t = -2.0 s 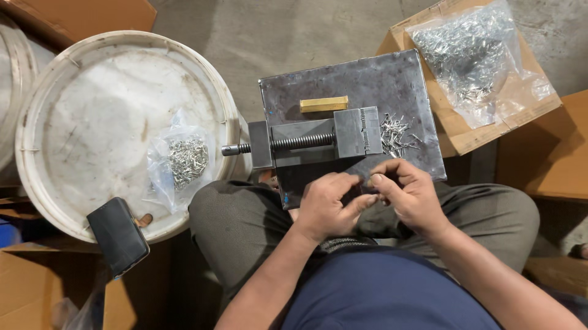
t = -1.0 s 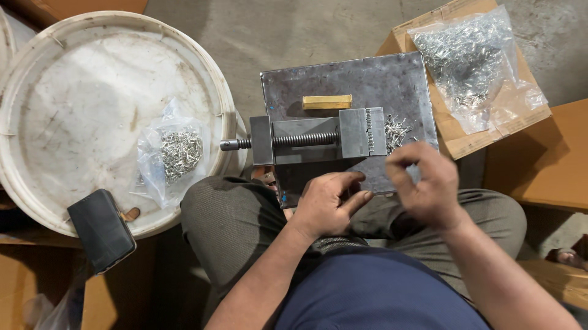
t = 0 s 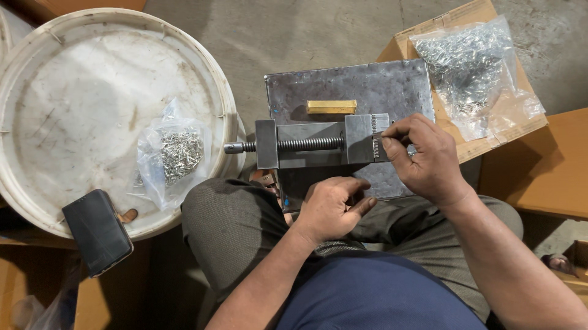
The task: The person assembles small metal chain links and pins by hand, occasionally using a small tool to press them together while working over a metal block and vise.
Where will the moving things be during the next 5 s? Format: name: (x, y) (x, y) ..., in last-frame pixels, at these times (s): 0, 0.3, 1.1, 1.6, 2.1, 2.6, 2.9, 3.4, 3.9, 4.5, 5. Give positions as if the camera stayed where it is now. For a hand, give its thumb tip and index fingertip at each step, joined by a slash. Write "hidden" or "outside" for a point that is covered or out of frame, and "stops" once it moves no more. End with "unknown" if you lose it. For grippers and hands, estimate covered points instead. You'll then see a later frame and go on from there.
left hand: (374, 201)/(367, 187) (374, 201)/(368, 186) (376, 202)/(368, 186) (375, 205)/(374, 174) (368, 197)/(363, 179) (373, 199)/(366, 185) (385, 198)/(377, 184) (376, 197)/(371, 187) (363, 190)/(365, 190) (377, 201)/(378, 163) (376, 202)/(378, 162)
right hand: (387, 139)/(389, 135) (386, 136)/(389, 132) (387, 157)/(390, 153) (385, 160)/(386, 152) (401, 172)/(401, 163) (408, 169)/(413, 162) (409, 166)/(415, 163) (381, 196)/(384, 191) (370, 191)/(372, 185) (387, 159)/(391, 152) (385, 160)/(386, 151)

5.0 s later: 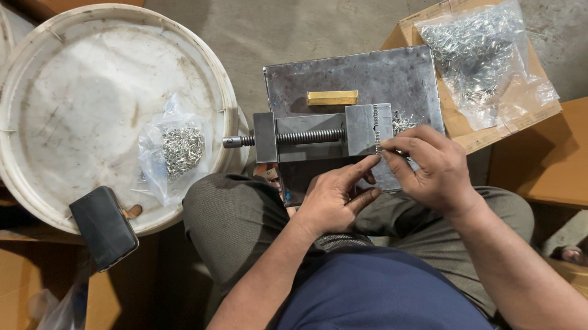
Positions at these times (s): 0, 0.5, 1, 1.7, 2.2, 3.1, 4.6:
steel screw vise: (321, 136) (321, 136) (321, 136) (321, 136) (321, 136) (321, 136) (311, 145)
left hand: (378, 196)/(379, 155) (377, 194)/(377, 156) (369, 185)/(371, 154) (372, 183)/(373, 153) (355, 191)/(354, 164) (240, 112)/(226, 99) (235, 122)/(230, 144)
right hand: (386, 153)/(387, 143) (409, 167)/(411, 160) (406, 167)/(409, 158) (408, 172)/(411, 163) (405, 175)/(408, 166) (407, 171)/(409, 162) (324, 170)/(323, 104)

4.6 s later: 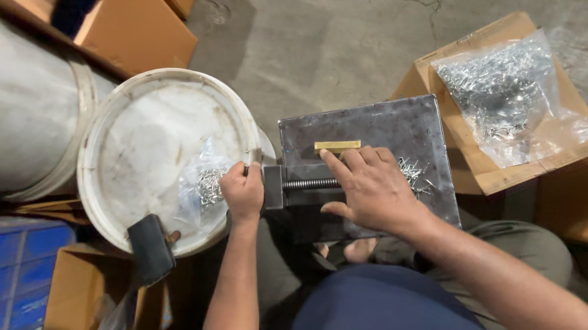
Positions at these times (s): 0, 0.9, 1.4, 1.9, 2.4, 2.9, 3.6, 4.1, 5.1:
brass hexagonal bar: (337, 146) (386, 120) (392, 137) (378, 145) (369, 165) (369, 178) (370, 190) (374, 175) (372, 140)
steel screw vise: (320, 183) (317, 178) (313, 172) (317, 174) (318, 175) (317, 173) (314, 174) (313, 173) (307, 171)
left hand: (254, 161)/(249, 180) (359, 205)/(351, 149) (349, 204)/(347, 157) (350, 201)/(348, 154) (348, 204)/(345, 159) (347, 201)/(344, 157) (348, 204)/(345, 155) (351, 197)/(347, 155) (349, 195)/(348, 146)
right hand: (328, 210)/(326, 150) (401, 99)/(390, 104) (380, 153)/(408, 120) (365, 156)/(381, 126) (366, 176)/(378, 146) (368, 192)/(371, 164) (367, 204)/(371, 179) (374, 189)/(370, 165) (366, 154)/(369, 122)

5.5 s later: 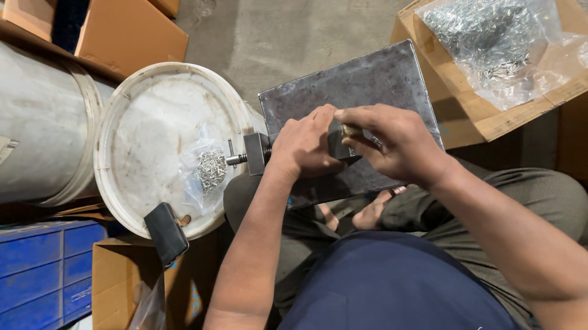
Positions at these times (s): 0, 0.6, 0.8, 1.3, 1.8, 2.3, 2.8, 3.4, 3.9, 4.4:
brass hexagonal bar: (349, 131) (365, 61) (356, 63) (356, 80) (428, 63) (400, 72) (301, 124) (304, 119) stops
steel screw vise: (303, 148) (303, 141) (300, 144) (307, 145) (333, 139) (333, 139) (314, 138) (324, 134) stops
left hand: (340, 161)/(333, 117) (353, 164)/(331, 107) (358, 160)/(332, 112) (357, 124)/(344, 115) (427, 105)/(412, 69) (406, 116)/(381, 82) (200, 143)/(201, 128) (193, 120)/(210, 110) (185, 137)/(211, 128) (230, 154)/(227, 151)
right hand: (348, 144)/(343, 117) (352, 58)/(375, 14) (339, 48)/(353, 17) (334, 77)/(343, 41) (410, 61)/(414, 30) (383, 71)/(387, 40) (297, 127)/(290, 112) (297, 149)/(307, 107) (293, 148)/(303, 108) (366, 166)/(398, 94)

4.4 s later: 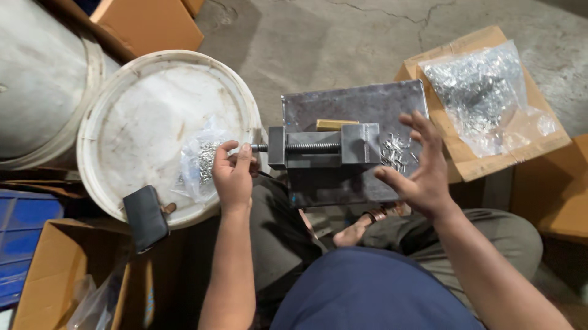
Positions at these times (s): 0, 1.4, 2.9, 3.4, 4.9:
batch of small metal pins: (366, 144) (373, 149) (365, 179) stops
left hand: (245, 145)/(241, 142) (347, 168)/(371, 171) (350, 169)/(370, 172) stops
right hand: (376, 173)/(416, 115) (364, 183)/(365, 127) (374, 188)/(367, 145) (371, 180)/(364, 141) (365, 181)/(366, 140)

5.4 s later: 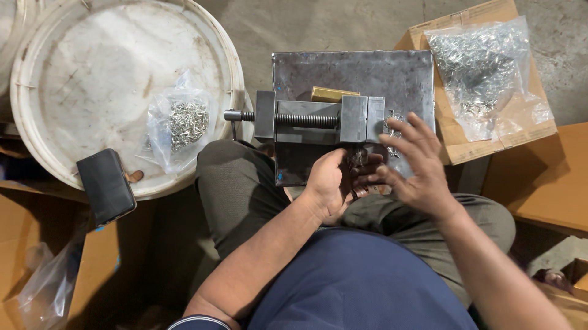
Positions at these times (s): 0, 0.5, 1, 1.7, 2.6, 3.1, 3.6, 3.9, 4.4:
batch of small metal pins: (358, 160) (357, 163) (353, 174) (349, 171) (187, 127) hidden hidden hidden hidden
left hand: (346, 150)/(374, 156) (357, 149)/(365, 155) (354, 152)/(360, 160) (346, 162)/(352, 168) (184, 113)/(191, 118) (181, 90)/(187, 100) (153, 96)/(162, 91) (180, 112)/(177, 108) (224, 99)/(226, 102)
right hand: (378, 169)/(383, 140) (390, 176)/(393, 158) (387, 175)/(392, 160) (388, 167)/(392, 154) (388, 158)/(393, 153) (388, 161)/(391, 154) (391, 167)/(394, 160) (422, 151)/(426, 141) (408, 147)/(412, 142)

